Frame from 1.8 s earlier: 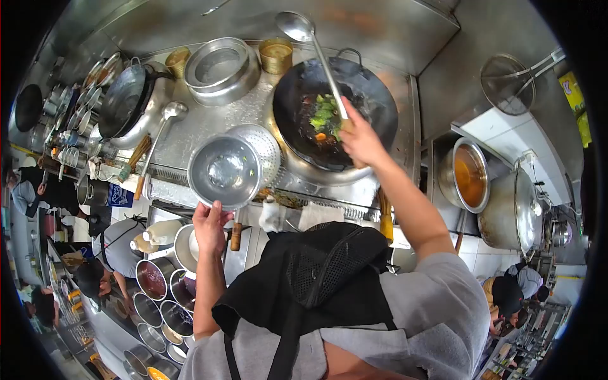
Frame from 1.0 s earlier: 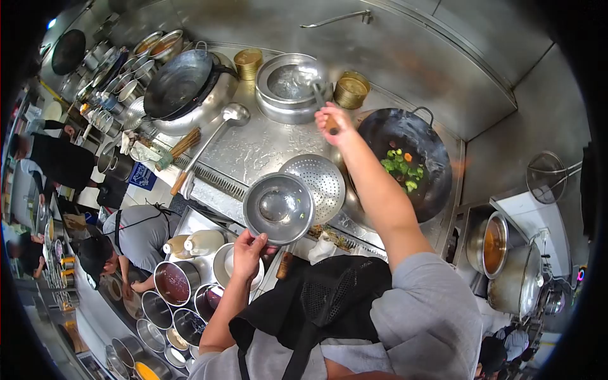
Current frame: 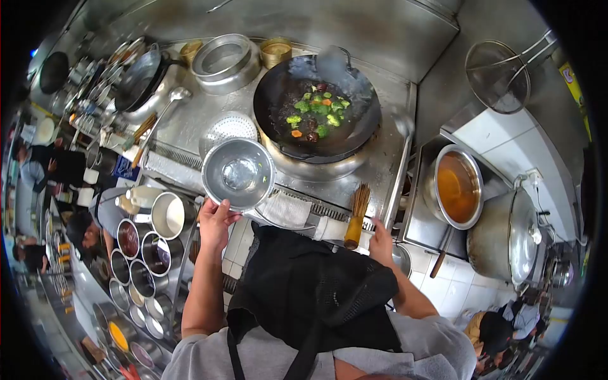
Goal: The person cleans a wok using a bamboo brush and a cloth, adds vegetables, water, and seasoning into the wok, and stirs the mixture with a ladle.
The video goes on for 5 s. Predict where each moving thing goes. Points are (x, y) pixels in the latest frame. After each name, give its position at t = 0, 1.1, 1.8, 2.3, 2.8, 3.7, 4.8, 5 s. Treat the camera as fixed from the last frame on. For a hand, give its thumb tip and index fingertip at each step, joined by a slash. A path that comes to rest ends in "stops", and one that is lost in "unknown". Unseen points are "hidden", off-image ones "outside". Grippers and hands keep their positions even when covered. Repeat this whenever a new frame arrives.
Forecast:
empty steel mixing bowl: (238, 174) outside outside stops
steel container of white seasoning: hidden outside outside (112, 360) (183, 253) (283, 164) (270, 161) (266, 162)
small steel spoon: hidden hidden hidden (107, 352) (188, 268) (313, 148) (306, 151) (316, 122)
left hand: (226, 199)/(227, 193) outside unknown
right hand: (374, 236)/(373, 217) (201, 337)/(195, 336) (192, 352)/(187, 350) (144, 355)/(123, 339) (204, 262)/(196, 259) (332, 137)/(326, 141) (327, 136)/(322, 141) (336, 111)/(331, 115)

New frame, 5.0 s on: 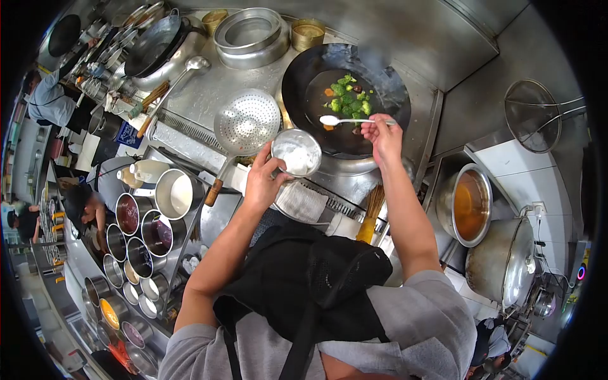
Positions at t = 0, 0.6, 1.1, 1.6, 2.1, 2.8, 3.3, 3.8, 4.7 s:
long steel ladle with wooden handle: hidden hidden hidden hidden hidden (394, 223) (394, 223) (394, 223) (420, 176)
steel container of white seasoning: (295, 154) (273, 155) (237, 163) (119, 320) outside hidden hidden hidden hidden
small steel spoon: (355, 121) (350, 109) (247, 149) (111, 309) hidden hidden hidden hidden hidden
white hand towel: (276, 235) (276, 235) (276, 235) (276, 235) (276, 235) (276, 235) (267, 256) (294, 251) (268, 215)
left hand: (288, 174)/(282, 164) (268, 176)/(260, 167) (235, 190)/(224, 184) (138, 334)/(130, 339) outside (137, 344)/(132, 343) (259, 239)/(264, 233) (276, 222)/(279, 216) (227, 192)/(220, 181)
right hand: (377, 113)/(370, 116) (370, 104)/(363, 106) (260, 144)/(256, 144) (221, 247)/(198, 227) (229, 273)/(220, 265) (321, 248)/(332, 237) (264, 264)/(261, 260) (286, 248)/(277, 240) (377, 237)/(384, 227)

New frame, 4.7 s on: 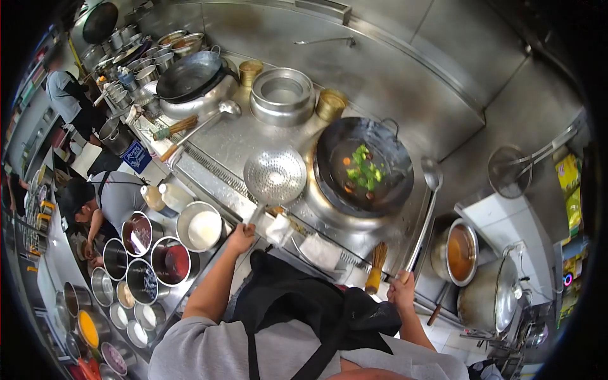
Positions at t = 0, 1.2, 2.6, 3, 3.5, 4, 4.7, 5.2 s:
long steel ladle with wooden handle: (424, 228) (280, 99) (293, 49) (335, 75) (378, 82) (352, 94) (400, 280) (387, 291)
perforated steel skimmer: (275, 176) (242, 119) (274, 162) (278, 169) stops
steel swivel faucet: (323, 41) (323, 41) (323, 41) (323, 41) (323, 41) (299, 49) (359, 72) (359, 72)
left hand: (254, 234)/(246, 224) (245, 155)/(243, 157) (260, 213)/(258, 212) (251, 213)/(259, 219) (238, 241)/(245, 249) (248, 251)/(249, 259) (234, 310)/(232, 310) (281, 307)/(281, 301)
right hand: (393, 275)/(398, 268) (287, 102)/(286, 106) (294, 74)/(297, 53) (349, 116)/(343, 88) (381, 146)/(388, 114) (362, 158)/(366, 126) (375, 320)/(392, 304) (371, 326)/(385, 310)

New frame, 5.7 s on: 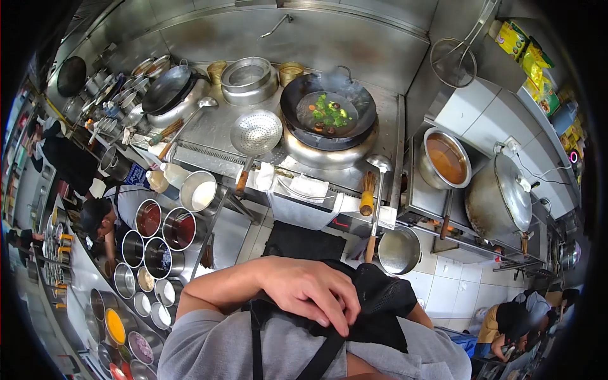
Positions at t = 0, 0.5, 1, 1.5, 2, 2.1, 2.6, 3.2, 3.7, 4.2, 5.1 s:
left hand: (329, 323)/(346, 327) (342, 336)/(356, 335) (328, 321)/(337, 316) (207, 320)/(224, 318) (246, 263)/(260, 253) (256, 242)/(263, 233) (222, 288)/(225, 285) (237, 261)/(236, 258) (240, 266)/(240, 263) (246, 270)/(245, 268) (254, 265)/(253, 262)
right hand: (387, 284)/(389, 273) (390, 282)/(391, 271) (390, 274)/(391, 263) (398, 275)/(398, 265) (384, 269)/(384, 260) (382, 266)/(381, 256) (372, 262)/(373, 254) (372, 259)/(372, 250) (378, 274)/(377, 264) (380, 277)/(378, 266) (382, 280)/(382, 277)

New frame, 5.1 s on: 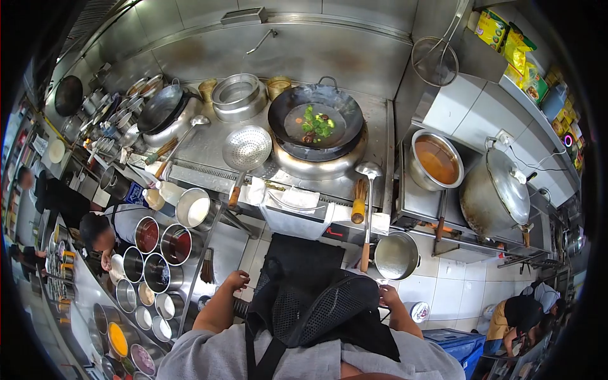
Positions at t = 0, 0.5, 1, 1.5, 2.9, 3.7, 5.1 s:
long steel ladle with wooden handle: (369, 211) (369, 211) (369, 211) (369, 211) (369, 211) (369, 211) (378, 201)
left hand: (250, 277)/(249, 275) (246, 280)/(246, 279) (250, 280)/(250, 278) (250, 277)/(250, 276) (245, 276)/(246, 275) (244, 275)/(245, 273) (235, 304)/(238, 300)
right hand: (379, 286)/(379, 284) (376, 285)/(376, 281) (377, 289)/(378, 284) (374, 286)/(374, 282) (372, 278)/(372, 271) (371, 277)/(371, 269) (366, 238)/(371, 234)

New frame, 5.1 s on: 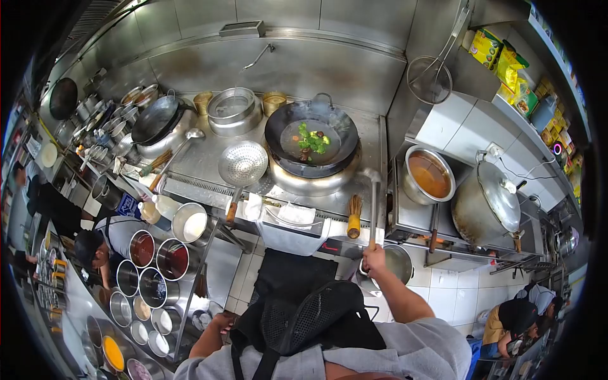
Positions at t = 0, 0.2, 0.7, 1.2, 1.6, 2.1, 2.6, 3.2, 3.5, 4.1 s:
long steel ladle with wooden handle: (373, 217) (382, 198) (337, 173) (339, 146) (329, 144) (319, 153) (324, 166) (328, 173) (327, 172) (326, 158)
left hand: (232, 319)/(235, 315) (230, 306)/(233, 302) (221, 294)/(223, 290) (213, 294)/(214, 293) (231, 286)/(232, 283) (230, 298)/(231, 293) (234, 280)/(237, 274) (232, 292)/(235, 289) stops
right hand: (363, 252)/(367, 249) (371, 247)/(376, 239) (352, 205)/(350, 182) (327, 168)/(339, 152) (321, 163)/(333, 152) (321, 171)/(328, 160) (335, 203)/(338, 181) (348, 211)/(346, 187) (342, 204)/(339, 180) (342, 190)/(338, 168)

